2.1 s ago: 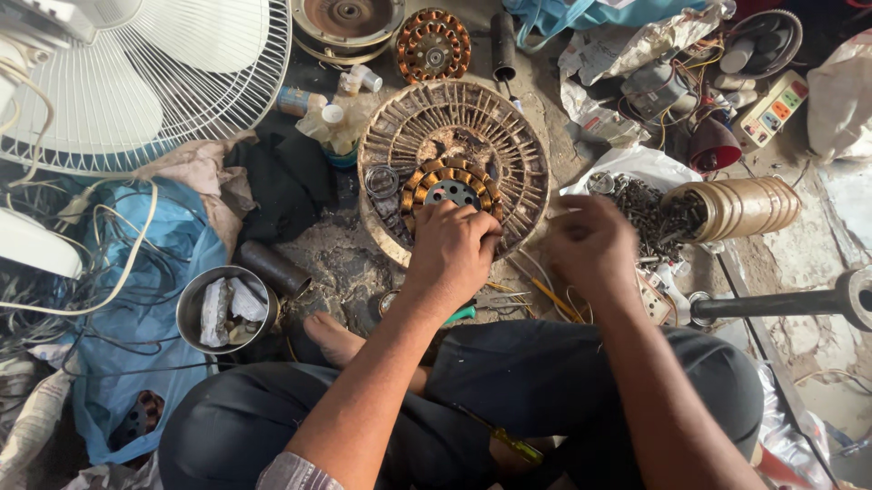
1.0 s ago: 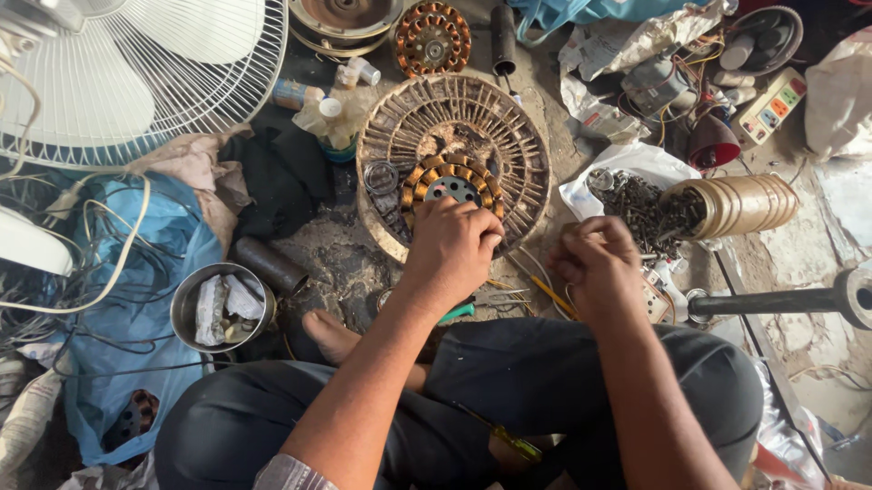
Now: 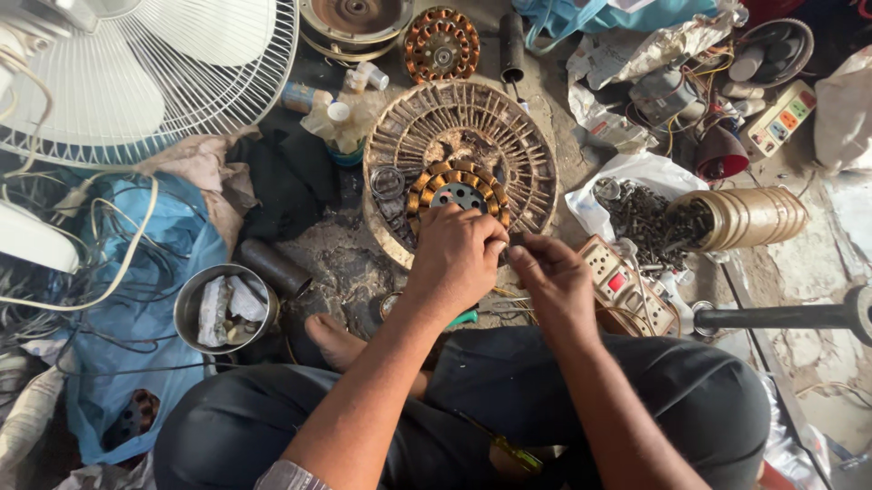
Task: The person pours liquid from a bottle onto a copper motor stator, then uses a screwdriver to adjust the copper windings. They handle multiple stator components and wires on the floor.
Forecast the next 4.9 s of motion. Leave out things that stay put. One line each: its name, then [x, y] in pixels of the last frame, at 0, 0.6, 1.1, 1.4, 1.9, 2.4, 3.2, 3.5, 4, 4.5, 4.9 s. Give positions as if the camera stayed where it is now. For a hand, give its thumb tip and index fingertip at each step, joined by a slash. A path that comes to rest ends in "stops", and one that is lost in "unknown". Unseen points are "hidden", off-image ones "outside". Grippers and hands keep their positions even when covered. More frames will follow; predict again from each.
thin binding thread: [515, 242] [536, 265] [577, 218] [508, 239] [548, 215] [515, 258] [534, 190] [503, 247] [528, 200] [475, 218] [517, 167]
left hand: [503, 240]/[497, 241] [501, 240]/[496, 240] [500, 240]/[495, 240] [499, 242]/[497, 237] [471, 243]/[488, 193] [478, 228]/[472, 225] [478, 222]/[472, 223] [479, 217]/[468, 217] [474, 236]/[466, 232] [473, 232]/[463, 218] [469, 231]/[461, 225]
right hand: [524, 249]/[524, 242] [548, 266]/[549, 242] [567, 226]/[579, 207] [518, 247]/[523, 231] [552, 239]/[554, 216] [525, 263]/[526, 253] [535, 206]/[534, 190] [506, 257]/[505, 242] [535, 210]/[535, 194] [482, 228]/[475, 213] [517, 186]/[509, 166]

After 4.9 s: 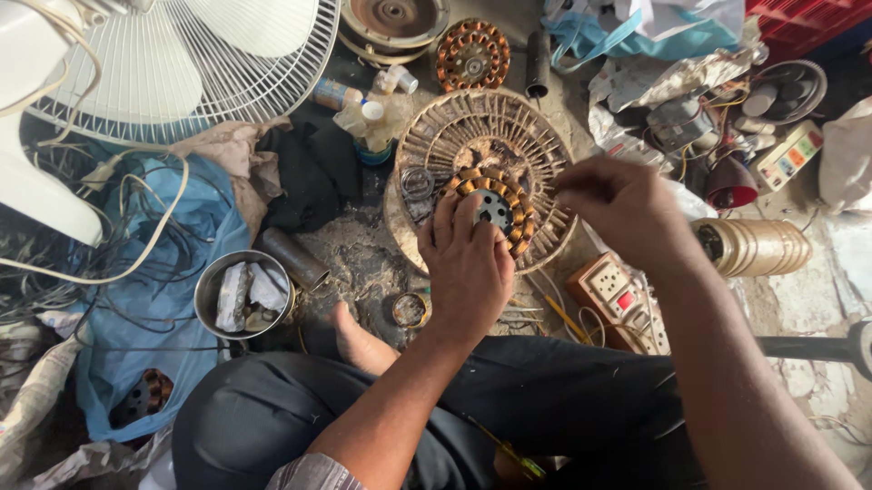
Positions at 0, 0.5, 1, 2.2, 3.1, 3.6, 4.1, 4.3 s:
thin binding thread: [556, 189] [533, 210] [560, 179] [524, 233] [503, 241] [508, 241] [536, 227] [510, 239]
right hand: [555, 207]/[548, 187] [539, 216]/[530, 203] [567, 184]/[580, 176] [531, 238]/[530, 224] [511, 245]/[512, 234] [515, 248]/[514, 236] [543, 233]/[543, 225] [512, 247]/[512, 236]

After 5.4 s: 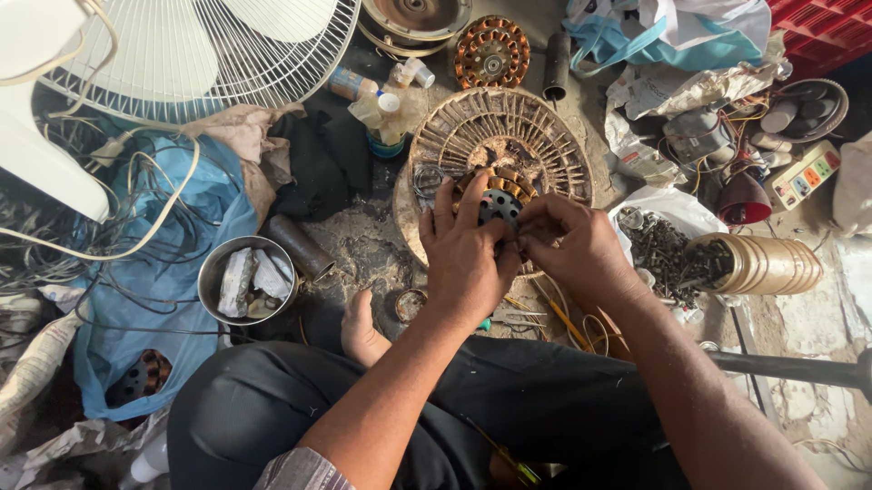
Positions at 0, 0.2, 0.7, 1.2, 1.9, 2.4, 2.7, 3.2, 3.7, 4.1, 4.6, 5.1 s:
copper-wound motor stator with grey core: [496, 212] [498, 212] [496, 215] [516, 224] [521, 230] [511, 229] stops
thin binding thread: [519, 235] [582, 197] [594, 199] [526, 350] [536, 318] [589, 305] [551, 294] [531, 277] [525, 285] [541, 278] stops
left hand: [512, 251]/[508, 243] [510, 251]/[505, 248] [508, 252]/[503, 248] [514, 291]/[526, 269] [533, 263]/[522, 260] [524, 281]/[518, 274] [520, 278]/[515, 274] [520, 278]/[516, 273] [521, 278]/[518, 272] [518, 280]/[513, 273] [519, 276]/[513, 272] [507, 270]/[504, 270]
right hand: [531, 241]/[528, 218] [574, 206]/[574, 188] [600, 213]/[610, 189] [542, 360]/[534, 355] [546, 324]/[545, 317] [596, 306]/[594, 298] [556, 302]/[557, 295] [534, 284]/[545, 263] [533, 294]/[535, 287] [552, 282]/[569, 255] [537, 284]/[539, 266] [544, 278]/[550, 267]

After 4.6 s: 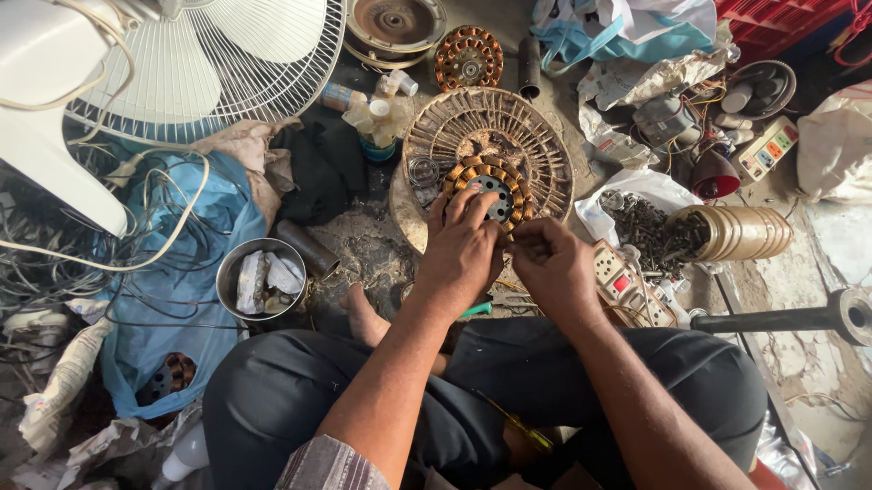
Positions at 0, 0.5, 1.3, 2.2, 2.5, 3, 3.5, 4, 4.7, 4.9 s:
thin binding thread: [510, 241] [517, 243] [507, 244] [553, 249] [519, 255] [509, 233] [656, 223] [627, 227] [462, 226] [458, 215]
left hand: [500, 242]/[494, 239] [489, 238]/[487, 239] [497, 247]/[490, 243] [496, 247]/[490, 243] [496, 246]/[491, 243] [497, 244]/[492, 240] [435, 234]/[440, 199] [470, 224]/[465, 224] [462, 242]/[434, 187] [459, 247]/[440, 198]
right hand: [517, 248]/[517, 231] [525, 243]/[529, 234] [510, 248]/[506, 244] [555, 260]/[550, 250] [523, 262]/[521, 249] [522, 242]/[521, 226] [656, 235]/[657, 226] [633, 235]/[635, 223] [473, 236]/[464, 224] [472, 228]/[461, 214]

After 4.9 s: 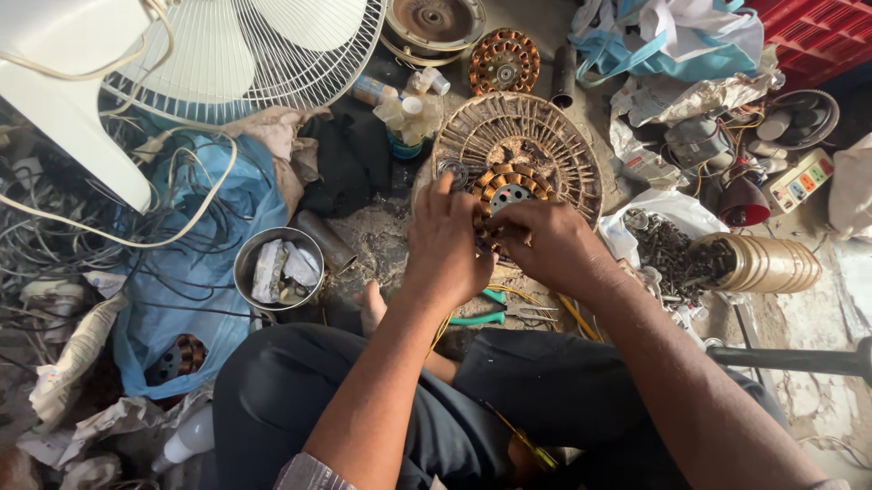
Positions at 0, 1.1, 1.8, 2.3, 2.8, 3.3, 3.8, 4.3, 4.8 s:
thin binding thread: [490, 227] [563, 200] [503, 242] [504, 245] [543, 215] [499, 243] [536, 223] [540, 226] [553, 269]
left hand: [485, 260]/[472, 207] [497, 251]/[494, 237] [493, 251]/[484, 218] [493, 253]/[485, 217] [502, 251]/[496, 240] [495, 232]/[487, 226] [472, 210]/[458, 194] [475, 218]/[466, 201] [494, 271]/[497, 264]
right hand: [503, 242]/[494, 226] [573, 206]/[565, 192] [507, 252]/[513, 240] [512, 255]/[512, 239] [551, 225]/[551, 214] [500, 254]/[505, 237] [540, 233]/[542, 221] [555, 237]/[544, 218] [569, 274]/[560, 260]

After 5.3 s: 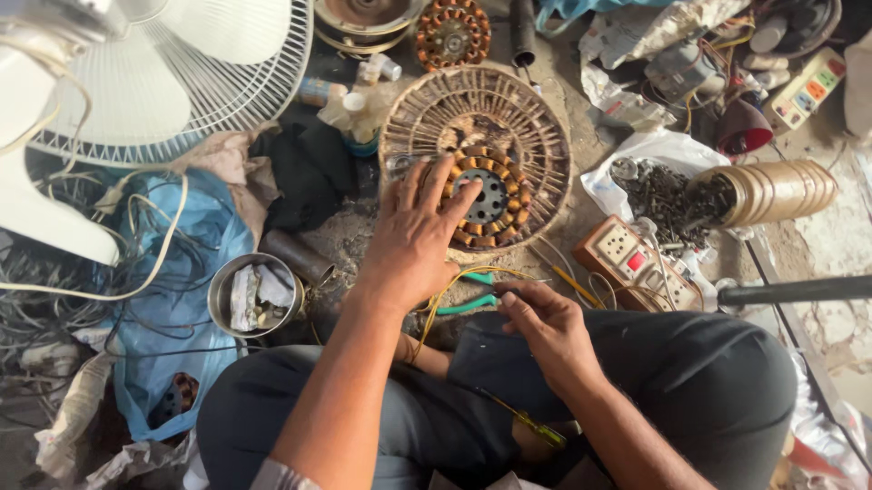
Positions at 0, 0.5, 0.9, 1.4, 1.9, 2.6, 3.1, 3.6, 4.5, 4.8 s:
copper-wound motor stator with grey core: [480, 196] [480, 200] [499, 210] [501, 206] [502, 203] [494, 210] stops
thin binding thread: [497, 289] [518, 286] [520, 279] [516, 271] [516, 264] [541, 298] [524, 262] [524, 267] [525, 257] [585, 273]
left hand: [449, 259]/[475, 175] [477, 263]/[491, 154] [494, 245]/[518, 180] [495, 243]/[521, 183] [487, 237]/[523, 185] [495, 251]/[504, 173] [482, 241]/[501, 172] [484, 242]/[499, 170] [506, 260]/[483, 168] [507, 269]/[486, 163]
right hand: [509, 299]/[498, 288] [523, 291]/[517, 290] [529, 279]/[517, 280] [531, 271]/[524, 278] [530, 263]/[520, 270] [549, 309]/[547, 295] [522, 265]/[532, 256] [529, 273]/[534, 262] [527, 262]/[535, 260] [582, 288]/[586, 285]

